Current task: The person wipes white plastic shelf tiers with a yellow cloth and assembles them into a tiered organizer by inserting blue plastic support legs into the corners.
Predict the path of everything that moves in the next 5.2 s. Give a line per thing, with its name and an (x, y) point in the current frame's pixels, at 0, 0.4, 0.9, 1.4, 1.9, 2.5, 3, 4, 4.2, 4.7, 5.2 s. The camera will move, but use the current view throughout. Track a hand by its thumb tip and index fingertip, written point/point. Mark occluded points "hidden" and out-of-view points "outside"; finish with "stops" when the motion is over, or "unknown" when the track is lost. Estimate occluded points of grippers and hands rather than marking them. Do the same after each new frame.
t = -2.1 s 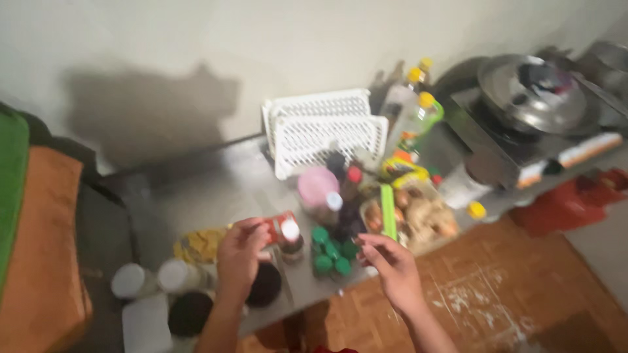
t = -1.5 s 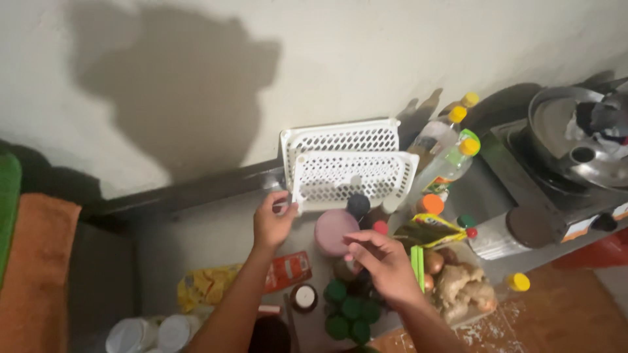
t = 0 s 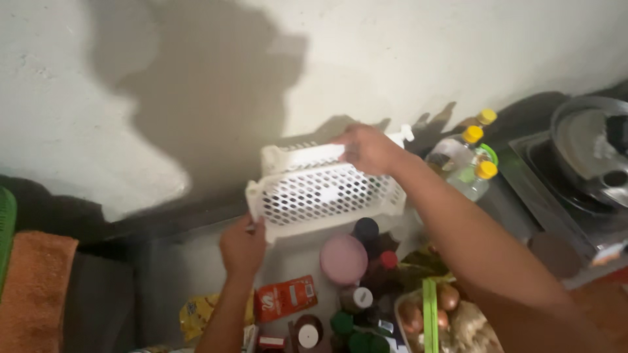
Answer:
white perforated shelf tier: (329, 155) (355, 134) (575, 239) outside outside outside outside outside outside outside outside
white perforated shelf tier: (329, 196) (355, 199) (544, 346) outside outside outside outside outside stops
left hand: (262, 221)/(259, 217) (249, 205)/(240, 197) (384, 261)/(380, 241) outside outside outside outside outside outside outside outside
right hand: (343, 159)/(331, 145) (385, 138)/(366, 116) outside outside outside outside outside outside outside outside outside

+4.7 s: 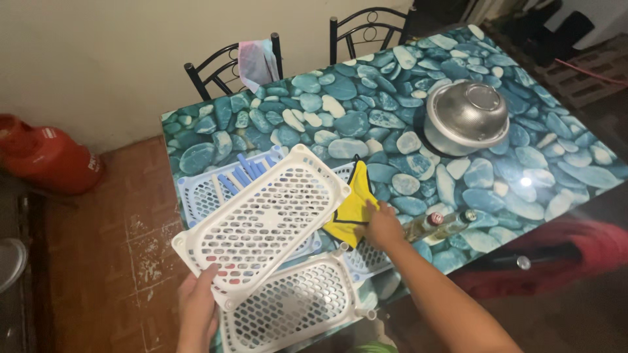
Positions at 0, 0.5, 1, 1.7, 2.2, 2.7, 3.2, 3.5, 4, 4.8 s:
white perforated shelf tier: (269, 220) (271, 216) (283, 222) (289, 221) (278, 211) (268, 230) (300, 210) (313, 179) (323, 180) (299, 215)
yellow cloth: (354, 208) (364, 196) (320, 178) (321, 168) (270, 226) (317, 171) (323, 202) (302, 224) (318, 201) (364, 160)
left hand: (214, 268)/(220, 260) (223, 261)/(223, 250) (258, 273)/(253, 242) (281, 276)/(257, 239) (227, 253)/(263, 237) (214, 274)/(238, 253) (259, 274)/(267, 258) (278, 250)/(259, 226) (289, 263)/(276, 237) (268, 292)/(240, 265)
right hand: (358, 230)/(368, 200) (382, 192)/(388, 187) (281, 205)/(289, 171) (290, 190)/(292, 167) (271, 269)/(252, 238) (327, 208)/(315, 188) (355, 165)/(329, 162) (314, 202)/(290, 209) (327, 175)/(307, 176) (362, 139)/(357, 147)

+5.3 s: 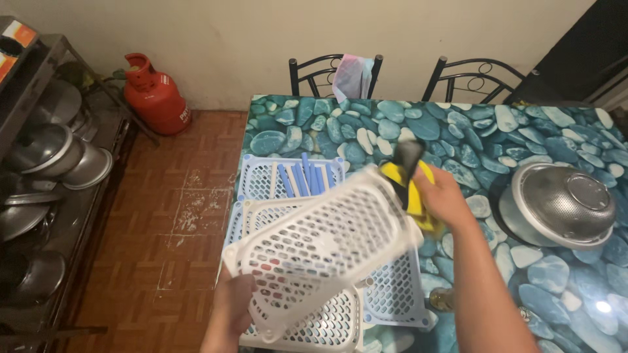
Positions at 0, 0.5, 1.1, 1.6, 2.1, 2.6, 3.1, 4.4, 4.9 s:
white perforated shelf tier: (324, 247) (323, 243) (352, 259) (297, 274) (301, 302) (276, 309) (256, 311) (264, 321) (265, 319)
yellow cloth: (412, 188) (386, 163) (282, 217) (405, 197) (401, 237) stops
left hand: (253, 282)/(251, 249) (259, 266)/(264, 231) (282, 265)/(288, 233) (214, 288)/(222, 261) (232, 280)/(233, 255) (225, 272)/(219, 255) (220, 273)/(219, 249) (218, 316)/(213, 308) (220, 310)/(217, 305)
right hand: (413, 170)/(407, 174) (345, 175)/(350, 166) (278, 219)/(279, 210) (398, 185)/(404, 176) (378, 273)/(373, 266) (365, 285)/(368, 280) (361, 287)/(367, 278) (363, 336)/(378, 341) (364, 334)/(373, 342)

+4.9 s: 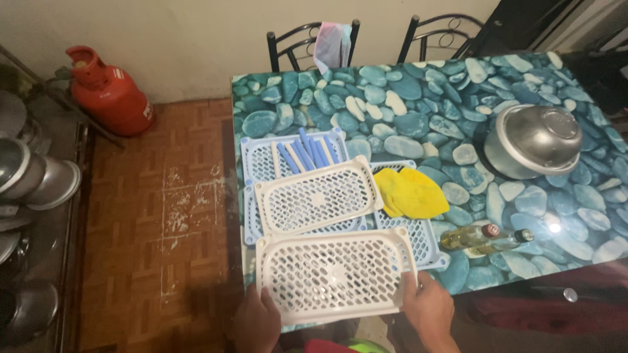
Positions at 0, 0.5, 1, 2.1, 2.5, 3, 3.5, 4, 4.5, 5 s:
white perforated shelf tier: (337, 276) (340, 278) (365, 245) stops
white perforated shelf tier: (318, 198) (318, 198) (318, 198) (348, 176) (352, 151) (342, 161) (330, 172) (343, 161) (346, 160) (316, 135)
yellow cloth: (410, 192) (410, 192) (410, 191) (380, 165) (341, 158) (338, 167) (402, 147) (355, 191) (413, 127) (360, 184)
left hand: (265, 289)/(258, 286) (274, 289)/(253, 287) (330, 223)/(318, 214) (312, 196)/(310, 169) (319, 191)/(309, 162) (301, 181)/(308, 163) (272, 195)/(287, 183) (286, 189)/(304, 179) (302, 197)/(313, 187) (274, 185)/(287, 169)
right hand: (406, 277)/(412, 284) (405, 268)/(420, 280) (402, 215)/(409, 194) (352, 157)/(362, 141) (327, 188)/(308, 169) (324, 201)/(306, 184) (378, 172)/(372, 156) (326, 219)/(317, 204) (414, 138)/(425, 124) (370, 207)/(363, 197)

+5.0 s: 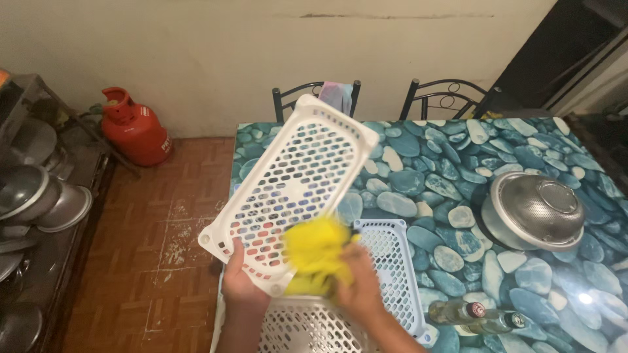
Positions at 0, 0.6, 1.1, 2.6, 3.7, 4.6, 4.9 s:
white perforated shelf tier: (293, 191) (353, 239) (363, 218) (300, 308) (298, 346) (285, 246) (285, 260)
yellow cloth: (318, 253) (384, 186) (323, 252) (396, 236) stops
left hand: (237, 240)/(256, 223) (285, 277)/(287, 258) (300, 262)/(272, 231) (223, 304)/(227, 281) (220, 312)/(223, 287) (227, 227)/(233, 217) (235, 231)/(229, 225)
right hand: (338, 273)/(330, 262) (407, 204)/(385, 194) (347, 233)/(320, 233) (390, 259)/(376, 253) (380, 309)/(379, 304) (341, 221)/(342, 222) (337, 231)/(346, 232)

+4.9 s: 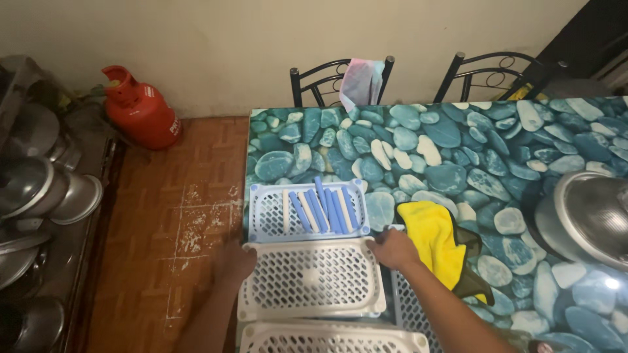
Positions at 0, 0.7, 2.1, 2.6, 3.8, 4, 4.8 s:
pair of white plastic legs: (295, 211) (295, 211) (285, 202) (270, 231) (231, 345) (230, 344) (224, 349)
pair of white plastic legs: (343, 210) (343, 210) (328, 201) (359, 234) outside outside (446, 348)
left hand: (252, 246)/(245, 237) (287, 222)/(279, 218) (296, 214)/(283, 208) (284, 246)/(283, 242) outside/(235, 337) outside/(235, 335) outside/(225, 337)
right hand: (368, 242)/(378, 242) (343, 223)/(349, 219) (320, 215)/(329, 213) (356, 241)/(341, 232) outside/(437, 348) outside/(437, 349) outside

